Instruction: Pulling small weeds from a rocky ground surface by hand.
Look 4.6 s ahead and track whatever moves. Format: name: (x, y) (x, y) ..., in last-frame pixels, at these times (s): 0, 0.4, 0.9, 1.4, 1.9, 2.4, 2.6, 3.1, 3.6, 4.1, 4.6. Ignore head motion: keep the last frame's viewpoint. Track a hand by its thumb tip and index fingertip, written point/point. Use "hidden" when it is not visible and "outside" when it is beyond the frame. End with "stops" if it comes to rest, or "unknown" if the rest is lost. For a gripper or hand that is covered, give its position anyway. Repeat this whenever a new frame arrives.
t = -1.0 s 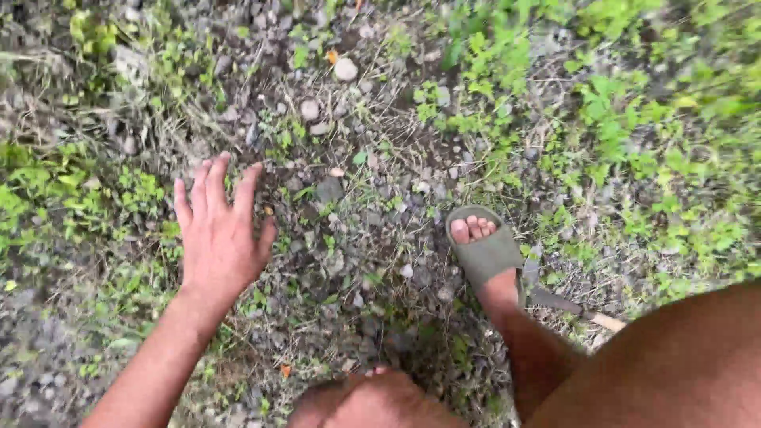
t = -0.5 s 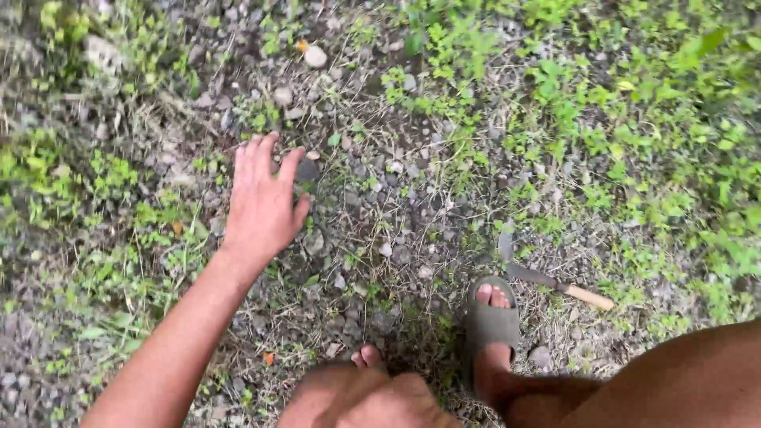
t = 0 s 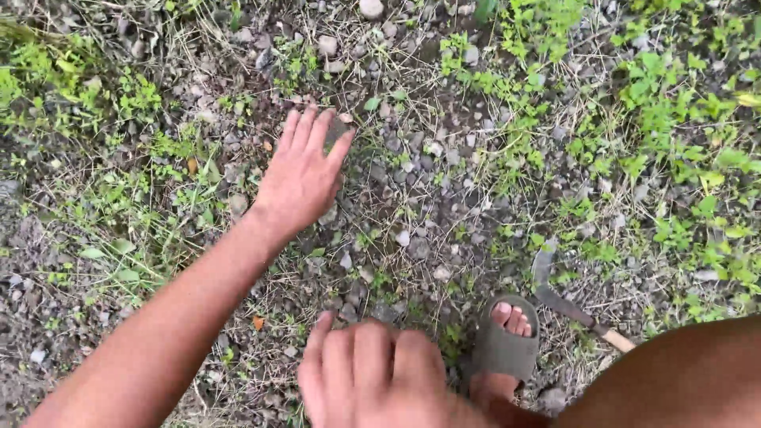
small green weed sprig: hidden (487, 79) (478, 70) (482, 81) (432, 142) (261, 181) (214, 198) hidden hidden hidden hidden
left hand: (329, 180)/(346, 139) (316, 196)/(326, 155) (327, 185)/(326, 144) (315, 200)/(314, 160) (384, 196)/(366, 144) (264, 188)/(264, 180) (225, 221)/(197, 189) (318, 193)/(294, 147) (367, 163)/(376, 154) (221, 240)/(175, 204) (257, 201)/(238, 158)
right hand: (371, 338)/(332, 325) (498, 78)/(504, 62) (471, 99)/(465, 86) (488, 93)/(492, 93) (410, 155)/(408, 157) (464, 69)/(472, 49) (459, 58)/(462, 51) (482, 74)/(479, 77) (489, 95)/(480, 85) (511, 55)/(522, 47) (522, 52)/(521, 57)

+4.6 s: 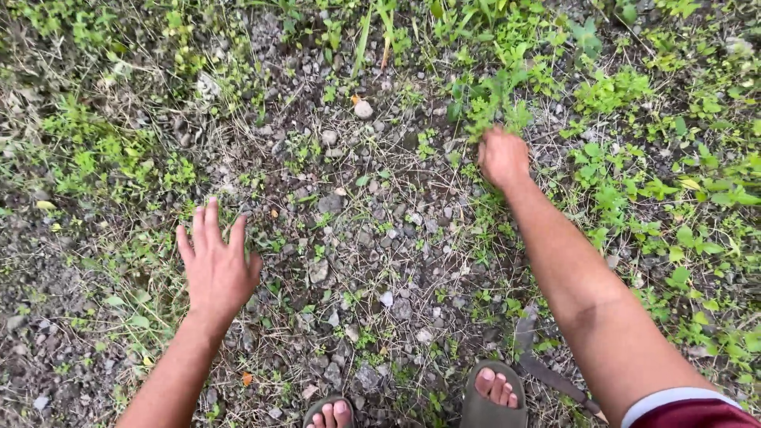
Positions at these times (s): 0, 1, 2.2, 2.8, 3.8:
leafy green weed clump: (497, 112) (517, 97) (323, 217) (190, 257) (195, 245)
small leafy green weed: hidden hidden (518, 119) (519, 121) (489, 148)
left hand: (252, 256)/(241, 219) (249, 275)/(240, 241) (344, 235)/(352, 217) (203, 272)/(164, 269) (334, 263)/(329, 221)
right hand: (486, 140)/(486, 144) (501, 124)/(502, 129) (348, 253)/(346, 247) (504, 138)/(512, 136) (468, 163)/(456, 174)

